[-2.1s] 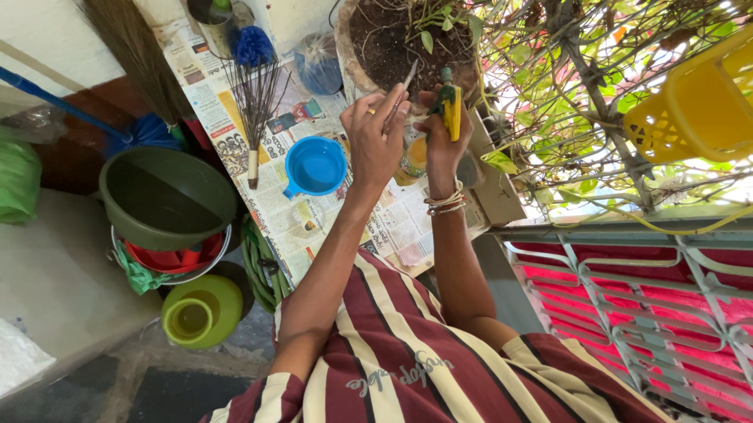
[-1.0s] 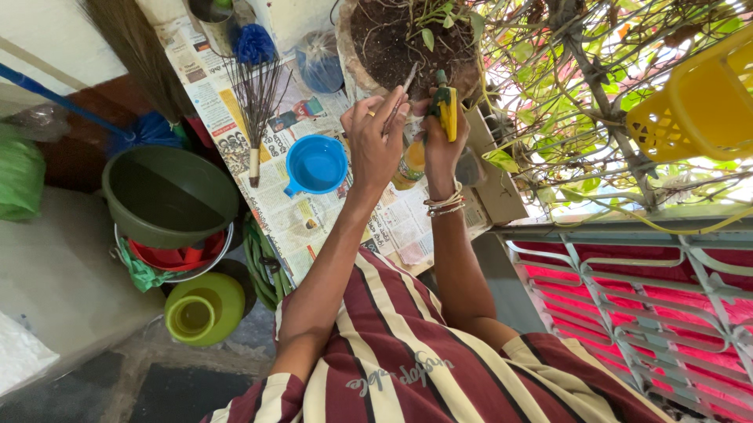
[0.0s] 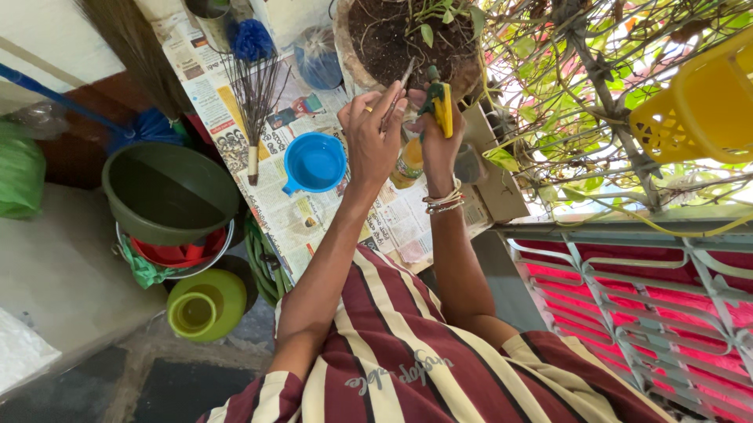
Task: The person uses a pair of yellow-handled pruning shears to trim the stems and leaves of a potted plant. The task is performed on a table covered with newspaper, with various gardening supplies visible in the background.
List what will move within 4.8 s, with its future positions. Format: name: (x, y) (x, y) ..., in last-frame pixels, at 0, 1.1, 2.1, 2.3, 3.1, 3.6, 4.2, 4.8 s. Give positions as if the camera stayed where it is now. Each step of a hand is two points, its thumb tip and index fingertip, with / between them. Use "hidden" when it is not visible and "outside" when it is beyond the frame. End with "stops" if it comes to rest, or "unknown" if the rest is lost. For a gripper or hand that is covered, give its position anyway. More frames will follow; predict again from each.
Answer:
yellow spray bottle with green and yellow trigger head: (415, 149) (410, 148) (409, 147) (410, 147) (400, 148) (396, 146) (407, 130) (411, 129)
small thin metal knife: (400, 88) (392, 84) (393, 84) (392, 84) (344, 112) (360, 97) (371, 85) (381, 77)
left hand: (405, 106)/(398, 85) (398, 104)/(389, 82) (399, 103)/(392, 81) (397, 103)/(389, 82) (355, 123)/(348, 100) (366, 109)/(360, 89) (379, 98)/(372, 77) (384, 96)/(378, 72)
right hand: (426, 114)/(427, 87) (419, 113)/(419, 94) (417, 108)/(418, 89) (421, 106)/(421, 88) (406, 100)/(415, 85) (401, 97)/(415, 87) (418, 82)/(447, 63) (421, 80)/(439, 72)

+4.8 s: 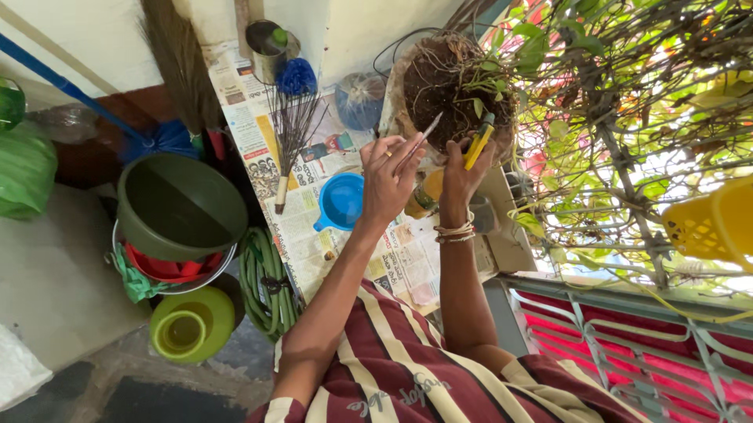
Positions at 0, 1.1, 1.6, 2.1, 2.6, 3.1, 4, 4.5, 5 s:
yellow spray bottle with green and yellow trigger head: (435, 183) (438, 185) (435, 198) (441, 199) (439, 200) (444, 198) (450, 200) (484, 217) (480, 220)
small thin metal knife: (422, 137) (431, 141) (437, 148) (440, 152) (439, 152) (443, 153) (449, 158) (453, 164) (460, 174)
left hand: (423, 154)/(420, 133) (432, 157)/(431, 136) (440, 164)/(435, 141) (442, 169)/(439, 148) (440, 170)/(438, 148) (443, 169)/(442, 149) (447, 172)/(447, 155) (451, 179)/(452, 161) (457, 189)/(457, 172)
right hand: (450, 142)/(468, 138) (455, 150)/(472, 135) (445, 158)/(455, 144) (460, 164)/(471, 149) (460, 166)/(470, 148) (468, 165)/(480, 146) (480, 171)/(487, 160) (527, 198)/(540, 198) (521, 200)/(531, 200)

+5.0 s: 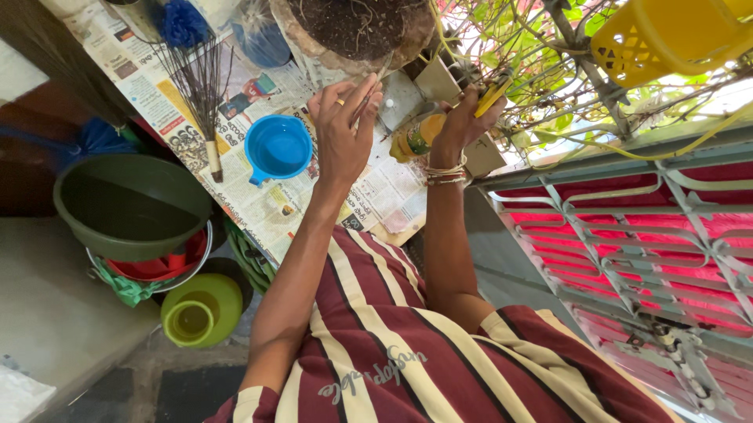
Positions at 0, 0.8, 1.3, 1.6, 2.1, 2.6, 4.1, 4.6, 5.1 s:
yellow spray bottle with green and yellow trigger head: (433, 127) (488, 167) (441, 173) (410, 194) (414, 191) (415, 193) (405, 74) (441, 30) (480, 4)
small thin metal knife: (376, 81) (435, 110) (431, 104) (426, 103) (424, 105) (417, 107) (358, 52) (369, 54) (401, 43)
left hand: (379, 101)/(374, 80) (435, 125)/(436, 103) (429, 121)/(429, 99) (427, 120)/(423, 98) (422, 122)/(421, 102) (420, 124)/(416, 103) (362, 78)/(355, 50) (376, 75)/(371, 50) (403, 63)/(400, 35)
right hand: (472, 90)/(484, 86) (536, 135)/(552, 131) (474, 135)/(483, 134) (434, 159)/(445, 157) (440, 153)/(453, 146) (441, 153)/(453, 144) outside outside outside

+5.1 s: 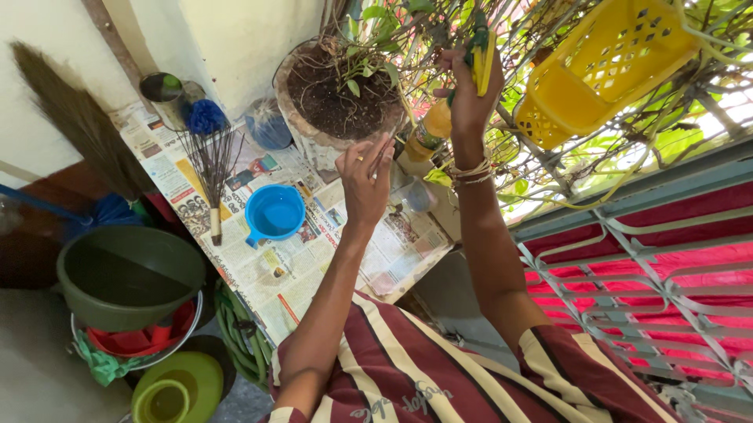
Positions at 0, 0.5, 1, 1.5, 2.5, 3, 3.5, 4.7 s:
yellow spray bottle with green and yellow trigger head: (440, 118) (445, 110) (469, 86) (507, 22) (398, 136) (387, 152) (380, 156) (373, 180)
small thin metal knife: (386, 142) (384, 139) (381, 134) (373, 134) (355, 131) (346, 132) (341, 131) (338, 137)
left hand: (388, 156)/(385, 137) (386, 154)/(383, 134) (382, 151)/(380, 133) (374, 150)/(372, 132) (359, 147)/(355, 131) (350, 149)/(345, 132) (348, 147)/(342, 130) (343, 158)/(337, 140)
right hand: (461, 59)/(467, 42) (467, 46)/(474, 30) (509, 13)/outside outside (399, 77)/(404, 67) (381, 102)/(385, 93) (374, 114)/(376, 100) (367, 141)/(369, 129)

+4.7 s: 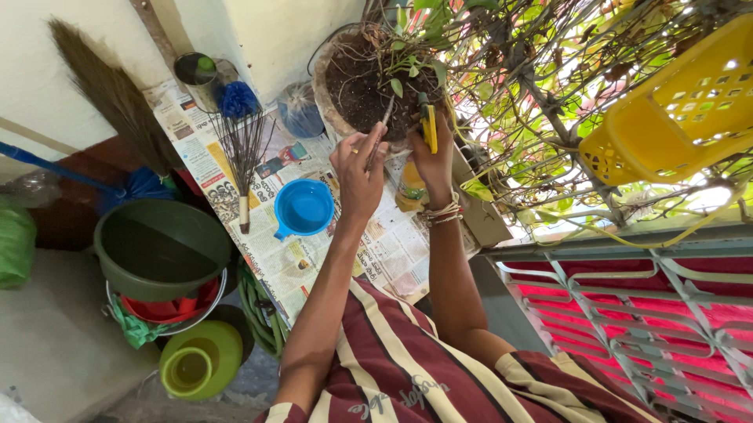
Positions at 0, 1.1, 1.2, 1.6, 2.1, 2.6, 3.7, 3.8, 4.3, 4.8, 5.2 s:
yellow spray bottle with green and yellow trigger head: (414, 173) (411, 176) (409, 175) (400, 174) (412, 168) (446, 167) (417, 169) (416, 165) (411, 154) stops
small thin metal knife: (382, 126) (371, 128) (370, 127) (371, 124) (376, 119) (405, 127) (392, 126) (387, 124) (367, 120) (374, 120) (398, 107)
left hand: (386, 149)/(381, 129) (373, 147)/(368, 126) (372, 146)/(367, 126) (372, 144)/(367, 123) (377, 144)/(373, 120) (401, 152)/(400, 129) (390, 150)/(387, 127) (384, 149)/(383, 126) (367, 145)/(362, 120) (372, 146)/(370, 122) (398, 127)/(395, 105)
right hand: (411, 131)/(416, 118) (408, 131)/(414, 122) (406, 131)/(410, 121) (394, 132)/(396, 118) (419, 124)/(426, 112) (467, 123)/(478, 112) (428, 116)/(433, 111) (423, 118)/(429, 112) (417, 107)/(422, 101) (409, 103)/(412, 97) (414, 105)/(420, 96)

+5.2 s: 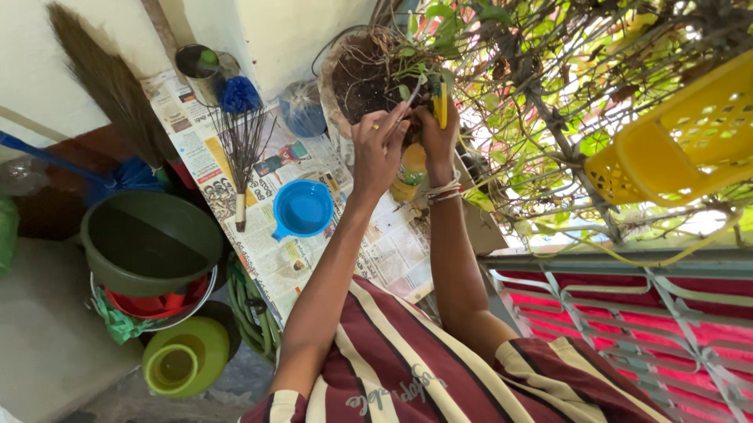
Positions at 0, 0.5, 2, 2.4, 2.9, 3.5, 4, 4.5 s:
yellow spray bottle with green and yellow trigger head: (414, 156) (413, 157) (420, 188) (420, 189) (418, 187) (415, 188) stops
small thin metal knife: (406, 107) (388, 99) (360, 135) (361, 135) (343, 133) (343, 131) (330, 127) (335, 127)
left hand: (406, 126)/(403, 105) (394, 116)/(387, 93) (363, 143)/(359, 129) (365, 146)/(362, 130) (347, 142)/(341, 126) (348, 146)/(342, 128) (337, 140)/(329, 120) (339, 144)/(332, 125)
right hand: (420, 108)/(426, 99) (415, 106)/(420, 98) (407, 144)/(408, 138) (408, 146)/(409, 139) (407, 145)/(408, 135) (404, 145)/(405, 135) (401, 147)/(400, 136) (398, 145)/(398, 133)

